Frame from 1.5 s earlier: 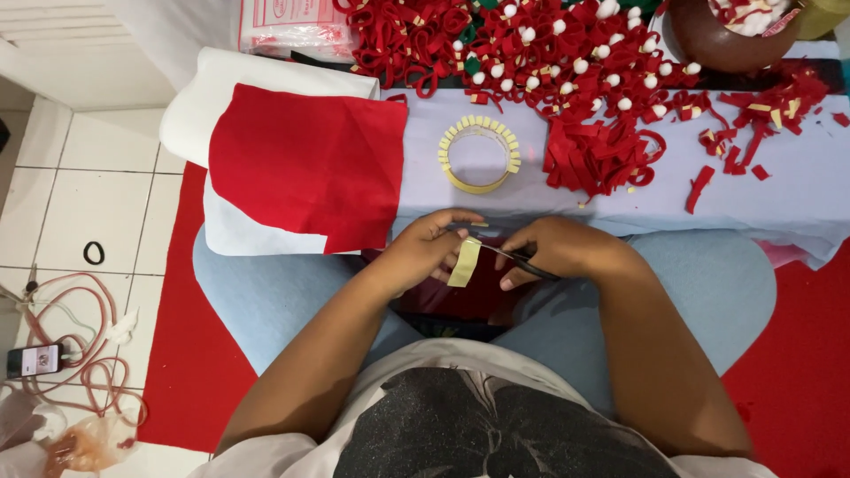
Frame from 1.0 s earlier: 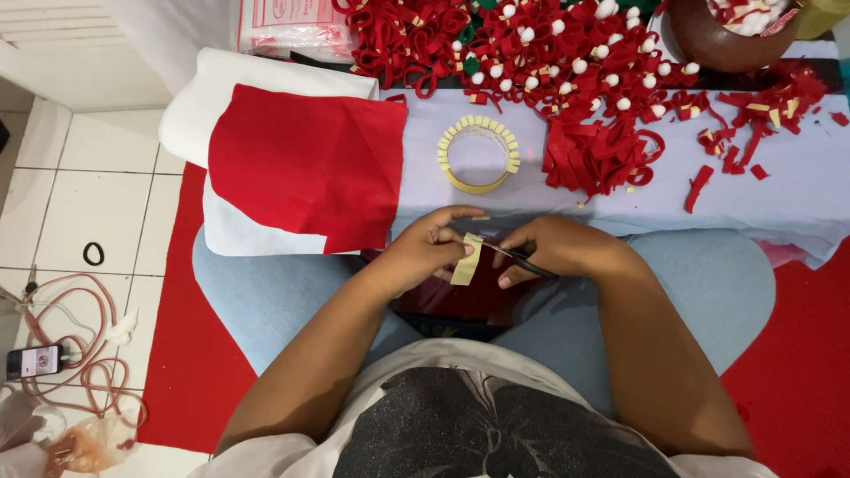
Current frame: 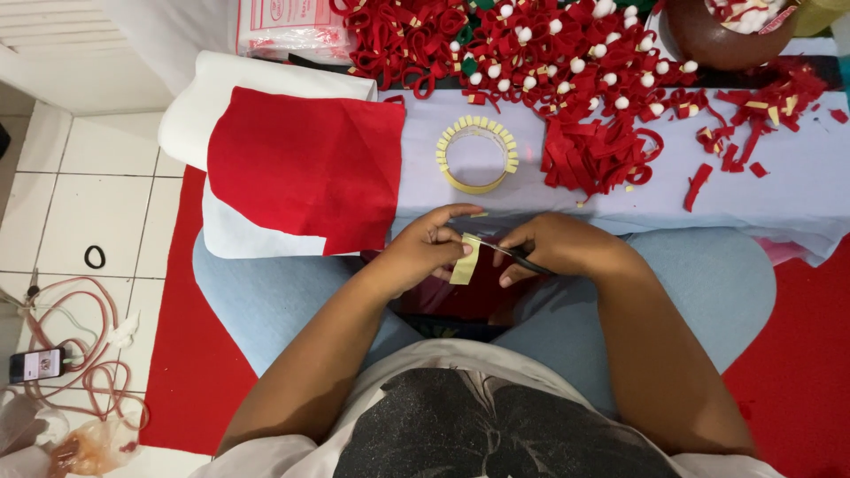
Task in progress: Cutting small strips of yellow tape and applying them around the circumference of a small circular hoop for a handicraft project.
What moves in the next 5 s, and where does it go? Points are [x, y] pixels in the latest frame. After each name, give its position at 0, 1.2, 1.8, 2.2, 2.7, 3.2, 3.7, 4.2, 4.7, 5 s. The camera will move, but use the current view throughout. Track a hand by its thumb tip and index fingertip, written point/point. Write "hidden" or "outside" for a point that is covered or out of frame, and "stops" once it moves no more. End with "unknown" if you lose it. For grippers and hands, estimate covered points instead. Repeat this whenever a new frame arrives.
black-handled scissors: [515, 256] [501, 234] [493, 236] [484, 235] [480, 232] [477, 232] stops
wide piece of yellow tape: [465, 260] [421, 169] [408, 135] [405, 142] [368, 150] [378, 151] [385, 155] stops
thin yellow tape strip: hidden [467, 213] [458, 216] [452, 215] [438, 168] [448, 179] [448, 187] stops
narrow yellow tape sliver: [479, 214] [400, 145] [378, 114] [360, 123] [331, 146] [343, 148] [354, 148] [357, 149] stops
left hand: [464, 248]/[473, 209] [421, 194]/[394, 138] [447, 214]/[370, 125] [438, 209]/[349, 130] [421, 187]/[319, 153] [429, 200]/[333, 155] [430, 201]/[342, 159] [434, 202]/[347, 157] stops
right hand: [500, 289]/[500, 252] [492, 264]/[487, 233] [491, 255]/[488, 230] [487, 248]/[476, 220] [465, 264]/[467, 238] [455, 258]/[462, 240] [454, 252]/[461, 240] [448, 252]/[454, 242] stops

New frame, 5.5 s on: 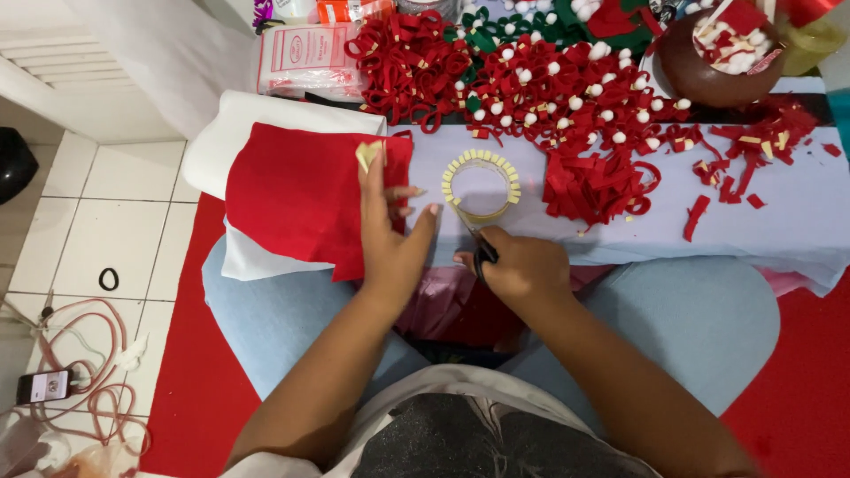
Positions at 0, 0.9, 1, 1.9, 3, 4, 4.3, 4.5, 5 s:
black-handled scissors: [478, 240] [474, 245] [474, 244] [514, 243] [554, 236] [501, 210] [490, 178] [485, 175] [512, 215]
wide piece of yellow tape: [368, 154] [392, 133] [392, 132] [410, 148] [478, 221] [428, 182] [421, 184] [420, 185] [402, 191]
left hand: [434, 209]/[378, 154] [455, 197]/[406, 119] [455, 198]/[407, 120] [415, 187]/[370, 129] [458, 249]/[439, 182] [435, 232]/[414, 176] [431, 226]/[412, 173] [438, 231]/[407, 178] [440, 229]/[386, 181]
right hand: [467, 253]/[484, 238] [486, 256]/[483, 239] [486, 258]/[483, 240] [480, 252]/[488, 227] [510, 226]/[537, 204] [476, 221]/[489, 185] [473, 207]/[477, 171] [469, 209]/[473, 169] [478, 220]/[493, 185]

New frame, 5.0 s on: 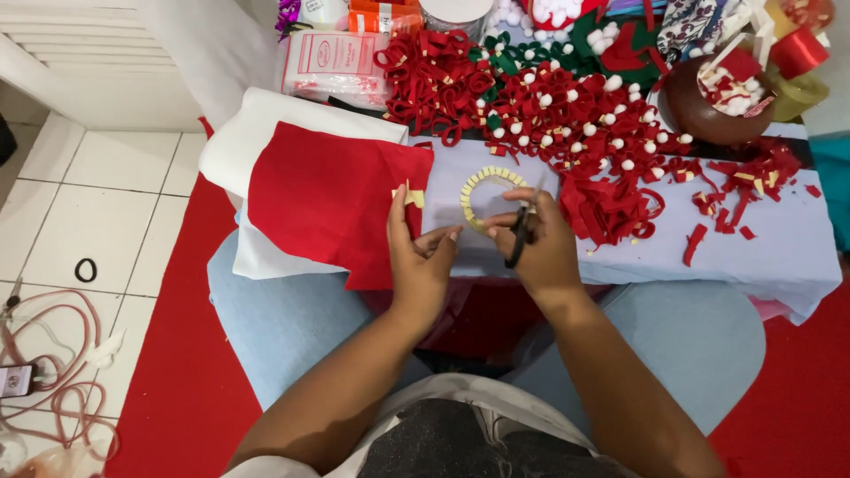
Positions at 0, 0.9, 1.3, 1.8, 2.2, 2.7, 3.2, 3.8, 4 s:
black-handled scissors: [521, 228] [518, 249] [494, 240] [591, 220] [493, 244] [482, 235] [663, 213] [638, 215] [637, 215]
wide piece of yellow tape: [414, 198] [417, 187] [411, 185] [396, 182] [384, 186] [392, 178] [411, 169] hidden hidden
narrow yellow tape sliver: [406, 185] [405, 173] [405, 167] [390, 168] [405, 178] [403, 169] hidden hidden hidden
left hand: [449, 238]/[399, 187] [461, 241]/[410, 187] [453, 220]/[397, 165] [437, 213]/[381, 165] [440, 224]/[398, 175] [441, 211]/[398, 164] [453, 205]/[404, 148] [471, 200]/[408, 141] [472, 200]/[409, 141]
right hand: [487, 231]/[503, 199] [487, 249]/[503, 217] [491, 232]/[496, 204] [558, 199]/[588, 180] [492, 261]/[488, 233] [489, 245]/[480, 214] [620, 205]/[660, 186] [600, 201]/[632, 186] [598, 202]/[631, 187]

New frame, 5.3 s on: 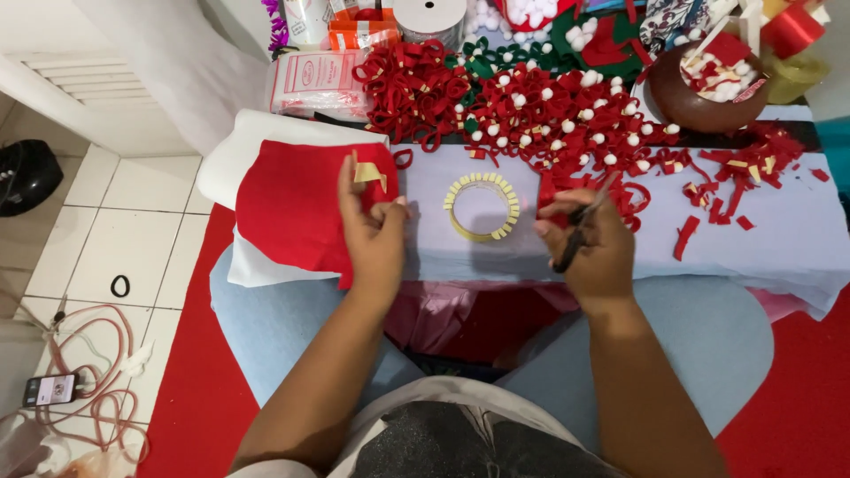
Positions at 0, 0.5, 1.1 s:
black-handled scissors: [582, 223] [514, 256] [542, 237]
wide piece of yellow tape: [369, 173] [372, 176] [444, 278]
narrow yellow tape sliver: [355, 157] [323, 150] [465, 220]
left hand: [397, 205]/[343, 161] [368, 197]/[313, 149] [433, 248]/[451, 212]
right hand: [535, 222]/[562, 196] [485, 261]/[494, 232] [504, 254]/[514, 230]

